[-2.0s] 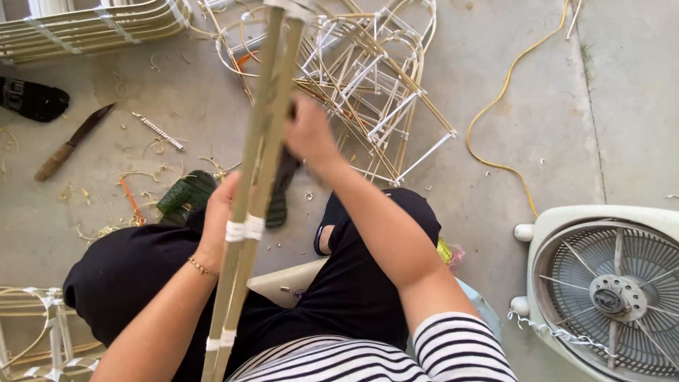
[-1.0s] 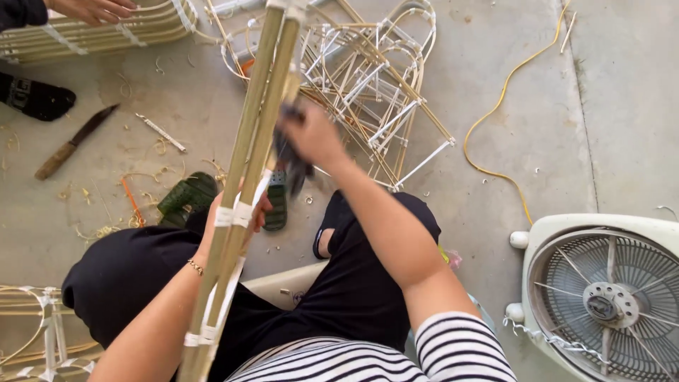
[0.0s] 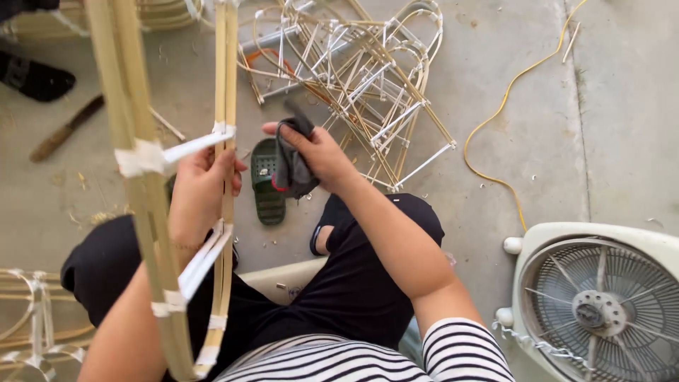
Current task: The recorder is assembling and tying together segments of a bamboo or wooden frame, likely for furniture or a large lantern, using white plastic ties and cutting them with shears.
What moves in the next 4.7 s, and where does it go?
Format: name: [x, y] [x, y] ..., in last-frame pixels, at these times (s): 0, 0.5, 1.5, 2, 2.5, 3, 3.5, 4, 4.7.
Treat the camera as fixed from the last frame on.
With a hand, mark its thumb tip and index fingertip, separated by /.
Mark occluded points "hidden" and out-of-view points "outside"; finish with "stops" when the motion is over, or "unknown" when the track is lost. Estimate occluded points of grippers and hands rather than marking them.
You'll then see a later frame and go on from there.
oval bamboo frame with white ties: [178, 149] [321, 132] [285, 127] [287, 127] [303, 123] [334, 111] [259, 96] [291, 110] [248, 99]
dark grey cloth glove: [294, 159] [298, 156] [306, 151] [288, 201] [315, 135] [319, 116] [275, 184] [276, 154] [271, 142]
left hand: [236, 157]/[244, 163] [275, 200]/[290, 184] [271, 202]/[278, 187] [266, 198]/[274, 182] [274, 198]/[279, 186] [258, 195]/[272, 175] [261, 200]/[262, 193] [256, 195]/[264, 172] [258, 200]/[264, 174]
right hand: [279, 138]/[265, 137] [316, 98]/[314, 96] [286, 107]/[294, 105] [270, 138]/[279, 108] [294, 121]/[297, 111] [308, 119]/[300, 125] [260, 162]/[270, 138] [258, 149]/[268, 139] [257, 125]/[263, 128]

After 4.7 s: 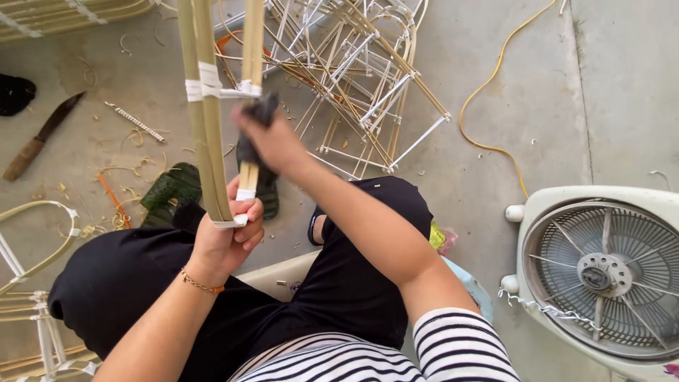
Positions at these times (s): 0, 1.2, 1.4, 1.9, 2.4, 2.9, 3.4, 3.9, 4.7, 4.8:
oval bamboo frame with white ties: [223, 90] [228, 89] [249, 86] [254, 96] [260, 97] [242, 106] [237, 98] [237, 63] [246, 75] [217, 79]
dark grey cloth glove: [257, 133] [258, 151] [253, 150] [233, 166] [261, 160] [268, 185] [255, 129] [297, 187] [309, 128] [309, 134]
left hand: [248, 198]/[251, 169] [251, 196]/[247, 188] [261, 201]/[259, 183] [249, 199]/[248, 176] [250, 199]/[253, 176] [243, 190]/[243, 179] [242, 191]/[244, 167] [189, 165]/[152, 132] [252, 188]/[272, 172] [256, 190]/[264, 164]
right hand: [238, 117]/[246, 118] [244, 148]/[244, 133] [245, 117]/[252, 115] [230, 146]/[233, 145] [247, 135]/[249, 132] [238, 168]/[246, 132] [239, 141]/[245, 117] [283, 172]/[263, 140] [297, 129]/[294, 105] [303, 127]/[291, 98]

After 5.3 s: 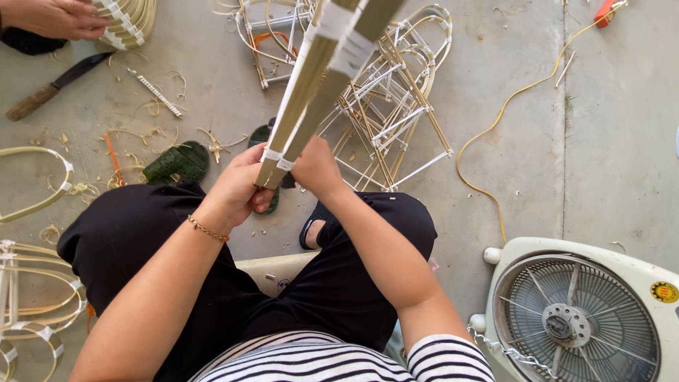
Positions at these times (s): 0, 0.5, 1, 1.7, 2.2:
oval bamboo frame with white ties: [324, 64] [279, 57] [139, 70] [137, 219] [95, 153]
dark grey cloth glove: [289, 178] [287, 185] [297, 140] [283, 152] [331, 130]
left hand: [277, 168]/[281, 158] [272, 171]/[272, 161] [273, 168]/[287, 148] [271, 173]/[281, 141] [262, 179]/[275, 155]
right hand: [283, 144]/[285, 135] [280, 147]/[277, 131] [290, 128]/[297, 127] [279, 142]/[277, 128] [344, 111]/[343, 101]

